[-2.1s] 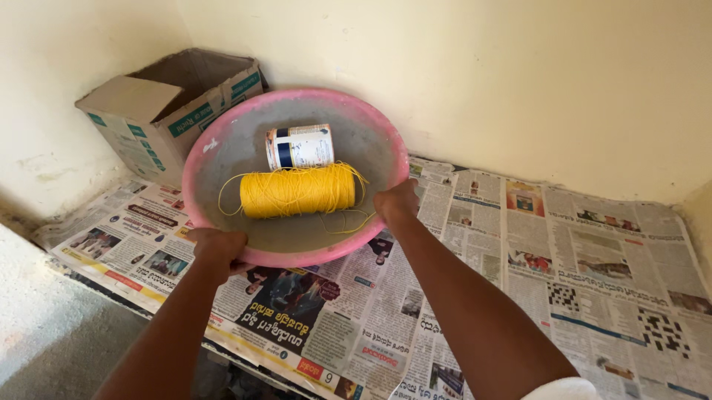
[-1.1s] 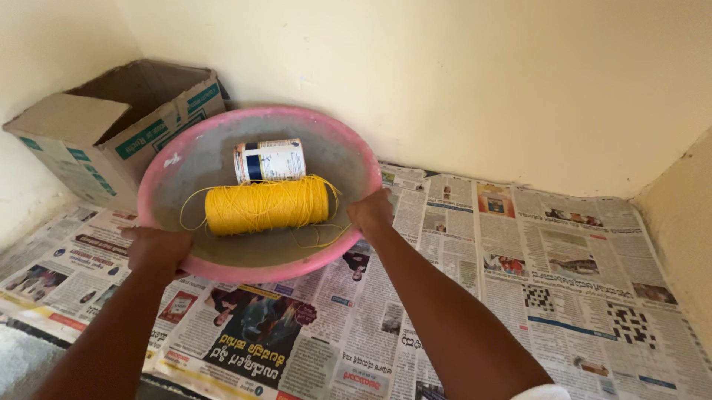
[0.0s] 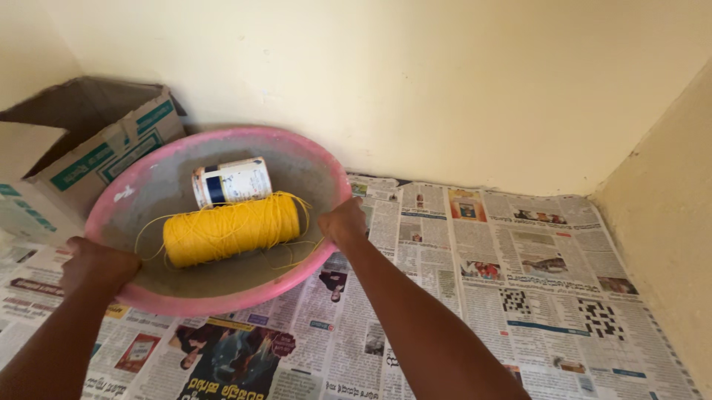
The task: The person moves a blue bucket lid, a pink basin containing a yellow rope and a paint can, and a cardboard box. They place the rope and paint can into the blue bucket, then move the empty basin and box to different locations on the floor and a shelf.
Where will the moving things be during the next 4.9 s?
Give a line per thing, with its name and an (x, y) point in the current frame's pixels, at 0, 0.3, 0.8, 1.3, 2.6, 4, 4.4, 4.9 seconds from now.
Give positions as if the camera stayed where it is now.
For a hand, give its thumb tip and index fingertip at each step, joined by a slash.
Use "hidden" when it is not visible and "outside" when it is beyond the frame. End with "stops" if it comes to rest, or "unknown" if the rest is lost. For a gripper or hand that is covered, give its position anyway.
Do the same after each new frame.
pink plastic basin: (218, 220) (219, 223) (221, 221) (227, 214) (433, 300) (447, 307) stops
spool of yellow rope: (231, 230) (231, 230) (231, 230) (242, 225) (439, 306) (442, 301) stops
white and blue paint can: (231, 183) (231, 183) (231, 183) (232, 175) (434, 242) (441, 237) stops
left hand: (136, 263)/(74, 243) (141, 262)/(77, 242) (141, 258)/(93, 253) (133, 256)/(98, 266) (307, 310)/(292, 313) (443, 329)/(416, 250) (428, 341)/(417, 253) (426, 342)/(418, 274)
right hand: (326, 225)/(359, 205) (327, 224)/(358, 208) (330, 220)/(359, 208) (349, 210)/(359, 201) (576, 307)/(577, 285) (466, 336)/(464, 259) (469, 333)/(463, 270) (468, 332)/(460, 268)

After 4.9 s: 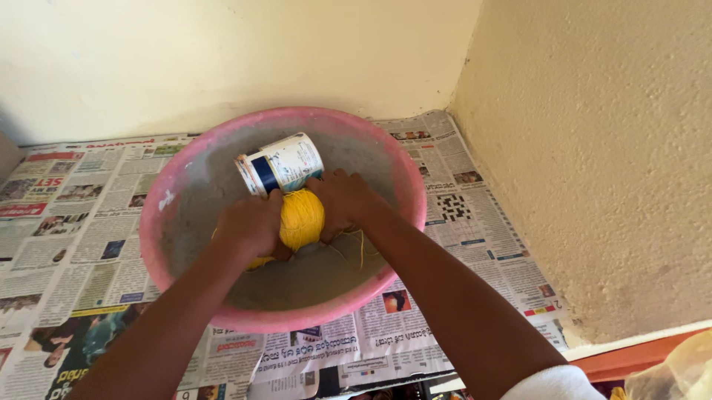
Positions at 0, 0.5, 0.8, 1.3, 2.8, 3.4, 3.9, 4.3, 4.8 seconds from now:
left hand: (288, 261)/(273, 205) (293, 258)/(276, 209) (291, 256)/(271, 208) (297, 252)/(272, 203) (307, 245)/(277, 218) (306, 255)/(284, 203) stops
right hand: (328, 243)/(313, 191) (324, 246)/(301, 188) (317, 248)/(307, 194) (315, 249)/(311, 195) (319, 248)/(304, 200) (324, 251)/(299, 197) (318, 253)/(303, 197) (318, 252)/(304, 201) (321, 252)/(305, 206)

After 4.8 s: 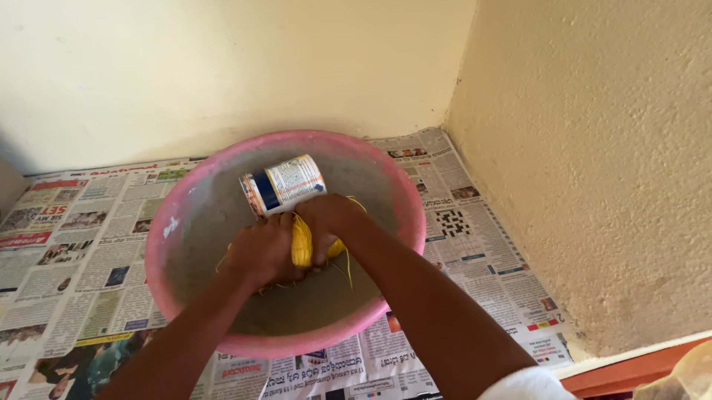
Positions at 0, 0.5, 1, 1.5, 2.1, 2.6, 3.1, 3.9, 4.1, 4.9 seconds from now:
spool of yellow rope: (299, 242) (300, 242) (302, 242) (296, 246) (296, 246) (296, 246) (287, 246) (299, 257) (303, 254) (317, 223)
white and blue paint can: (283, 186) (283, 186) (283, 186) (290, 186) (275, 167) (239, 131) (203, 163) (211, 199) (209, 188) (214, 195)
left hand: (304, 274)/(286, 221) (309, 269)/(289, 213) (305, 272)/(294, 228) (284, 196)/(256, 177) (258, 169)/(248, 150) (224, 147)/(230, 137) (184, 178)/(182, 161) (187, 226)/(198, 211) (186, 217)/(194, 202) (197, 225)/(201, 204)
right hand: (322, 269)/(305, 223) (323, 267)/(304, 222) (320, 267)/(301, 215) (310, 194)/(320, 156) (303, 196)/(311, 180) (308, 192)/(322, 158) (307, 238)/(306, 191) (331, 281)/(298, 233) (330, 282)/(305, 230) (306, 241)/(335, 200)

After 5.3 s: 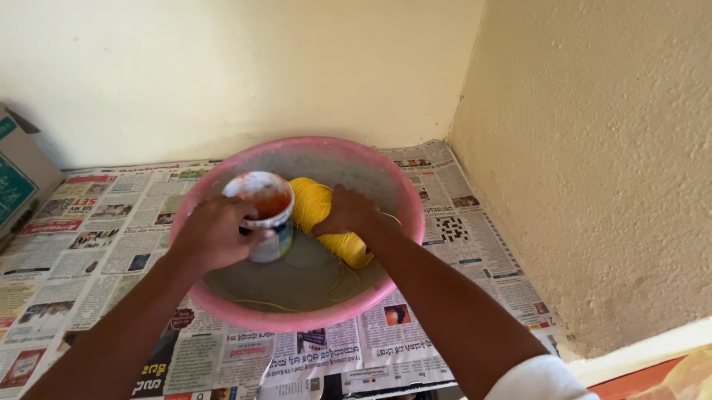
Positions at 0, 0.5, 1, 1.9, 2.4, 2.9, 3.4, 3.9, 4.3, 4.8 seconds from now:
pink plastic basin: (298, 233) (298, 233) (298, 230) (193, 225) (129, 230) (119, 223) (119, 218) (99, 220) stops
spool of yellow rope: (329, 222) (333, 226) (333, 226) (236, 211) (167, 210) (157, 205) (157, 201) (148, 215) stops
white and blue paint can: (260, 217) (264, 225) (264, 225) (150, 222) (85, 231) (76, 226) (77, 223) (65, 215) (68, 225) (63, 196)
left hand: (263, 239)/(249, 225) (241, 194)/(193, 175) (196, 223)/(171, 219) (65, 244)/(49, 257) outside outside outside outside (42, 242)/(42, 214) (22, 217)/(20, 206)
right hand: (313, 235)/(340, 195) (355, 184)/(382, 156) (394, 193)/(416, 168) (307, 163)/(321, 158) (231, 160)/(247, 155) (219, 157)/(232, 152) (217, 155)/(231, 147) (166, 144)/(171, 131) (89, 226)/(77, 214) (91, 199)/(82, 193)

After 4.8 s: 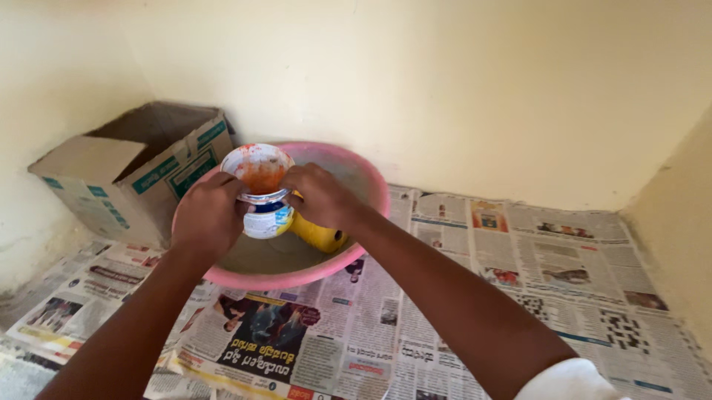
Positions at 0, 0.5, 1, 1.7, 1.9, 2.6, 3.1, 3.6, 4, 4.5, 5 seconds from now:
white and blue paint can: (261, 190) (352, 176) (405, 216) (420, 272) (424, 286) (377, 307) outside outside outside outside outside
left hand: (242, 204)/(243, 195) (336, 194)/(335, 184) (397, 237)/(387, 226) (414, 294)/(405, 284) (417, 306)/(410, 295) (363, 331)/(347, 316) outside outside outside outside outside
right hand: (288, 200)/(284, 193) (385, 193)/(380, 177) (437, 240)/(438, 217) (452, 296)/(452, 275) (455, 307)/(453, 284) (406, 329)/(406, 306) outside outside outside outside outside

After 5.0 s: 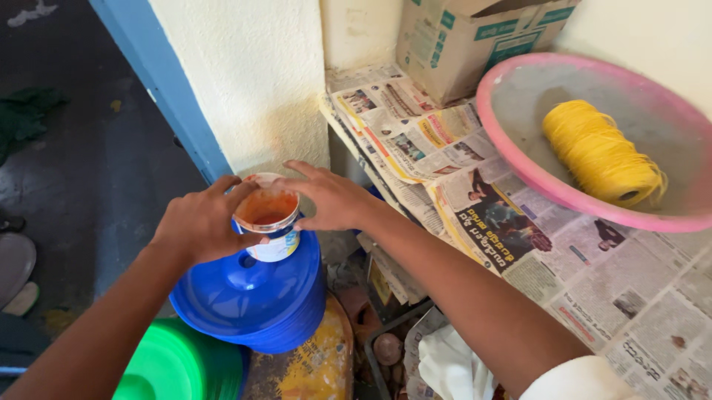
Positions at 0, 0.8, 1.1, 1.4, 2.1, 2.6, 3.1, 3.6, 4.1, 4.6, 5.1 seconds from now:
spool of yellow rope: (602, 153) (602, 153) (602, 153) (597, 154) (582, 142) (589, 143) (588, 139) (581, 149) (573, 139) (568, 107) (507, 86)
white and blue paint can: (268, 217) (313, 207) stops
left hand: (263, 245)/(257, 181) (478, 181)/(469, 117) (568, 185)/(571, 134) (590, 179)/(575, 131) (574, 152)/(548, 99) (570, 166)/(553, 114) (563, 187)/(553, 124) (556, 161)/(534, 109) (556, 144)/(527, 91) (560, 97)/(507, 71) (484, 28)/(451, 60)
right hand: (300, 232)/(275, 183) (510, 165)/(526, 123) (605, 188)/(660, 145) (603, 203)/(673, 157) (589, 186)/(636, 139) (592, 191)/(647, 140) (595, 193)/(645, 142) (599, 194)/(638, 143) (602, 188)/(648, 134) (623, 178)/(679, 103) (572, 163)/(616, 66)

